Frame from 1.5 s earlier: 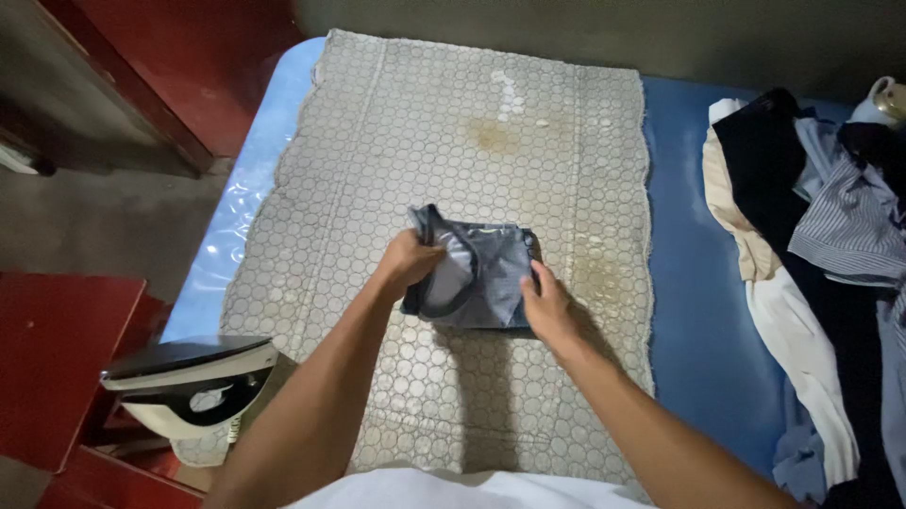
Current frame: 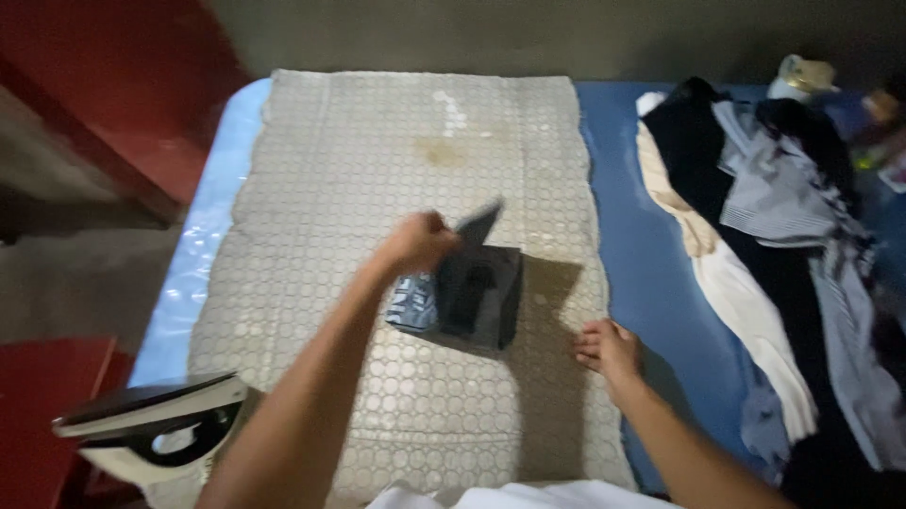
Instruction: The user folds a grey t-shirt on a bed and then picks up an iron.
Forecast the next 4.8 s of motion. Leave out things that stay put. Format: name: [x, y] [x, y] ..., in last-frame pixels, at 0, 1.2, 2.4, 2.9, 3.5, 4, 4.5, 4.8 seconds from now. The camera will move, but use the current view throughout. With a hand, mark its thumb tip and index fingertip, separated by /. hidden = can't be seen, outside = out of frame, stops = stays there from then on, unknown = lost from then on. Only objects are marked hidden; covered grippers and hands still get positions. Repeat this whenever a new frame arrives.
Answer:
grey t-shirt: [460, 290] [395, 271] [448, 282] [452, 288] [451, 287] [441, 292] stops
left hand: [454, 238]/[442, 242] [285, 217]/[268, 227] [427, 317]/[427, 274] [399, 320]/[414, 279] [331, 315]/[316, 297] [318, 319]/[297, 316] [322, 315]/[302, 284] [306, 321]/[287, 306]
right hand: [602, 323]/[586, 330] [489, 270]/[498, 280] [576, 288]/[585, 276] [577, 296]/[586, 286] stops

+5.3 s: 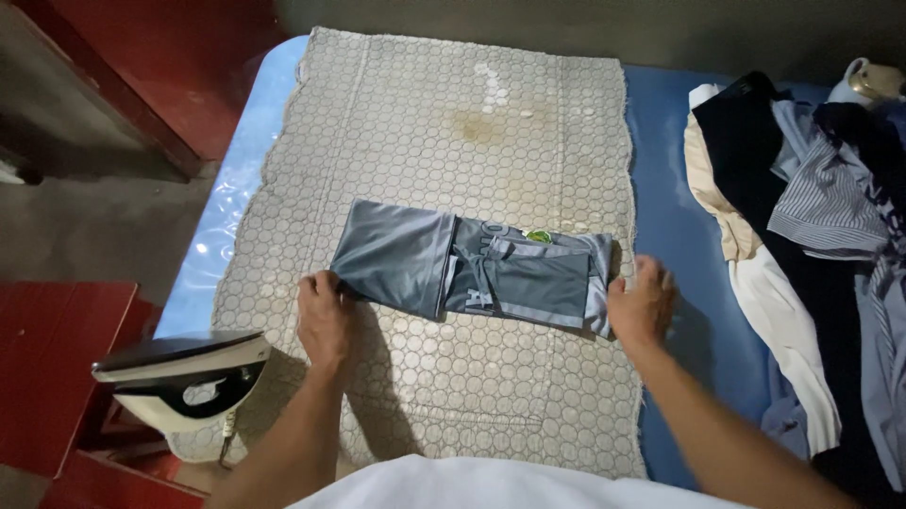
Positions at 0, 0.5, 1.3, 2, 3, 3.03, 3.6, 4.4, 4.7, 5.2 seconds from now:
left hand: [342, 294]/[330, 279] [332, 295]/[323, 292] [410, 308]/[400, 285] [436, 297]/[420, 288] [442, 316]/[437, 307] [442, 317]/[438, 307] [439, 329]/[445, 295] [381, 240]/[367, 209] [378, 236]/[370, 204] [352, 236]/[328, 235]
right hand: [613, 281]/[626, 267] [434, 313]/[430, 290] [448, 275]/[453, 269] [447, 255]/[446, 260] [440, 237]/[450, 240] [441, 235]/[449, 238] [450, 209]/[454, 205] [405, 262]/[410, 223] [395, 287]/[400, 244] [454, 291]/[464, 247]

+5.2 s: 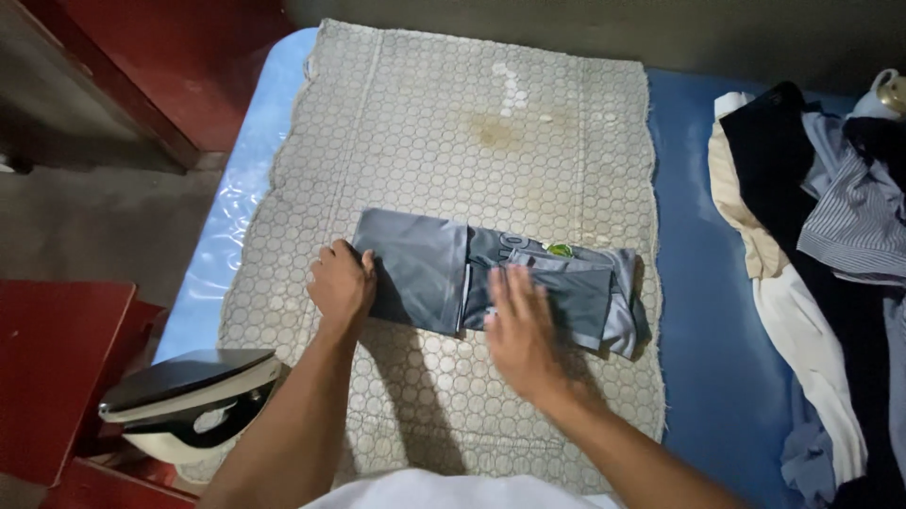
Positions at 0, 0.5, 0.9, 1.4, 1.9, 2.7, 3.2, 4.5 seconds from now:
grey t-shirt: [493, 280] [489, 278] [488, 281] [488, 279] [491, 283] [572, 277] [574, 281] [564, 286]
left hand: [370, 251]/[344, 250] [359, 245]/[339, 255] [354, 249]/[346, 258] [351, 247]/[343, 257] [361, 243]/[350, 247] [661, 272]/[618, 248] [529, 336]/[522, 284] [520, 305]/[507, 262]
right hand: [481, 317]/[493, 269] [532, 279]/[545, 251] [622, 241]/[623, 245] [634, 237]/[637, 238] [602, 292]/[604, 275] [764, 402]/[766, 383] [621, 298]/[639, 307] [569, 268]/[580, 236]

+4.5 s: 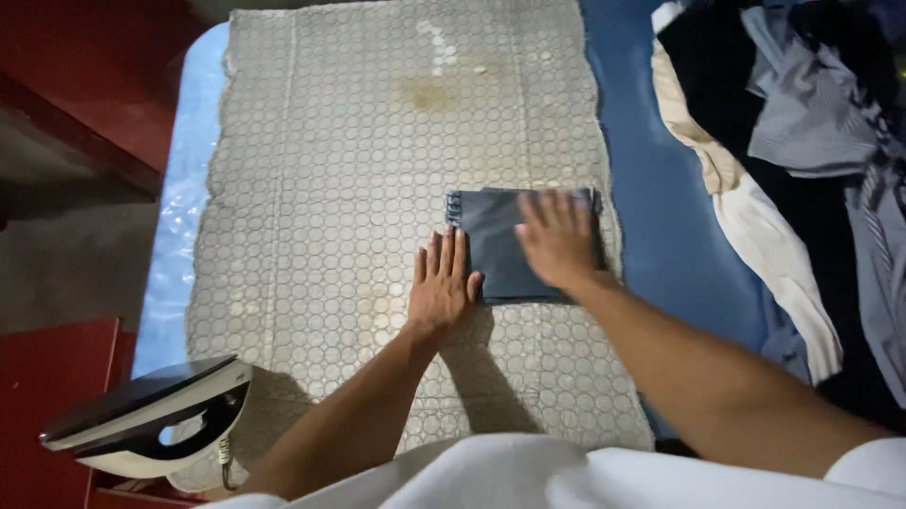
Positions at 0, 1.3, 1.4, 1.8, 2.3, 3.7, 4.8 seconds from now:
grey t-shirt: [518, 246] [541, 239] [549, 228] [508, 221] [444, 311] [501, 158] [507, 166]
left hand: [477, 273]/[458, 233] [503, 247]/[482, 232] [527, 254]/[516, 244] [539, 349]/[557, 365] [328, 268]/[390, 264] [456, 97]/[461, 115] [457, 173]/[452, 178]
right hand: [521, 227]/[527, 192] [503, 219]/[516, 235] [513, 217]/[512, 241] [516, 200]/[517, 194] [513, 303]/[499, 289] [541, 203]/[546, 203] [557, 157]/[560, 158]

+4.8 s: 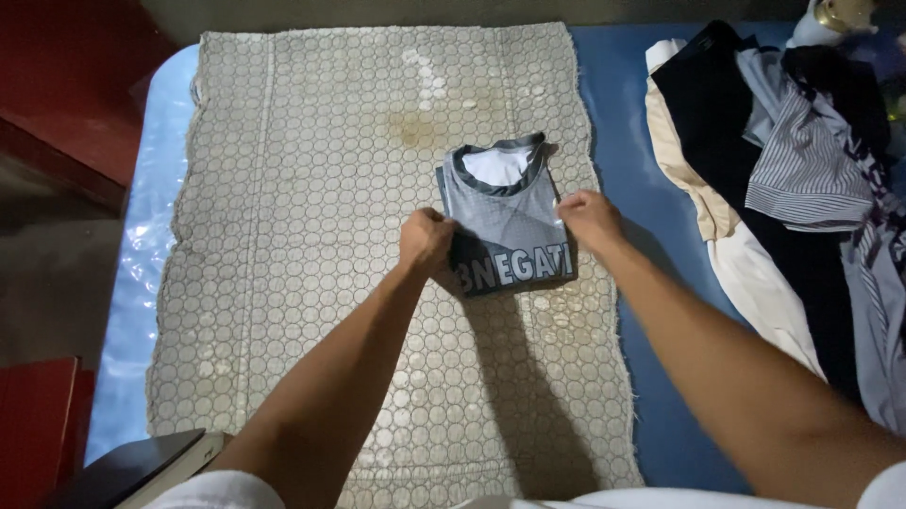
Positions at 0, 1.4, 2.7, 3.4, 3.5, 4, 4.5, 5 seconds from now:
grey t-shirt: [505, 219] [504, 217] [503, 252] [503, 241] [507, 246] [505, 259] [502, 240] [502, 235]
left hand: [452, 225]/[447, 228] [465, 199]/[465, 171] [448, 340]/[451, 322] [447, 277]/[442, 283] [451, 281]/[443, 285] [464, 283]/[452, 286] [451, 263]/[442, 264] [445, 231]/[426, 219]
right hand: [557, 210]/[560, 210] [536, 148]/[541, 140] [582, 278]/[588, 256] [566, 241]/[568, 249] [569, 246]/[574, 255] [563, 260]/[572, 272] [555, 247]/[562, 249] [551, 201]/[562, 195]

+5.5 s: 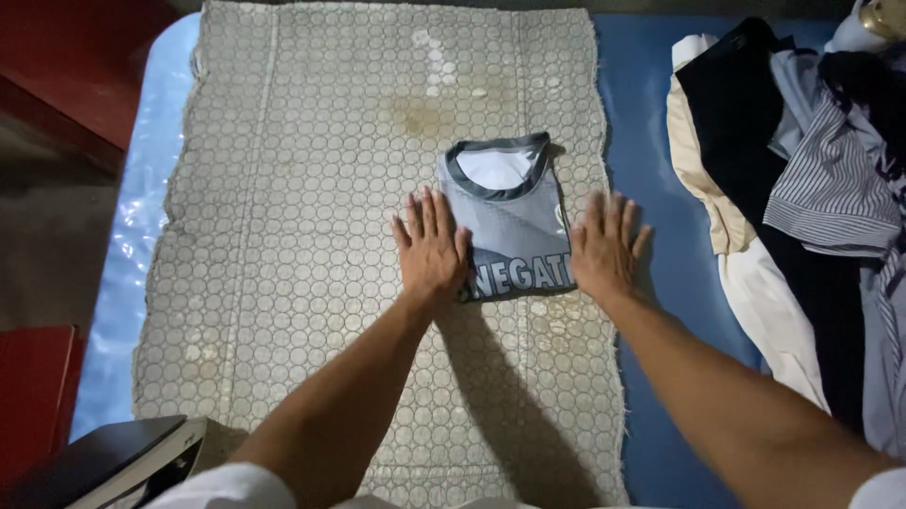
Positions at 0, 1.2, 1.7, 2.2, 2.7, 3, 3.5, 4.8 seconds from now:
grey t-shirt: [505, 221] [511, 233] [514, 245] [499, 280] [497, 274] [498, 274] [472, 297] [367, 215]
left hand: [465, 225]/[436, 189] [458, 273]/[446, 273] [483, 279]/[470, 294] [444, 306]/[447, 315] [454, 333]/[443, 287] [447, 296]/[424, 278] [402, 261]/[400, 264] [348, 136]/[334, 136]
right hand: [578, 222]/[601, 187] [573, 258]/[584, 258] [562, 285]/[567, 305] [557, 331]/[552, 346] [554, 328]/[564, 295] [562, 300]/[575, 303] [455, 364]/[450, 370] [530, 266]/[520, 266]

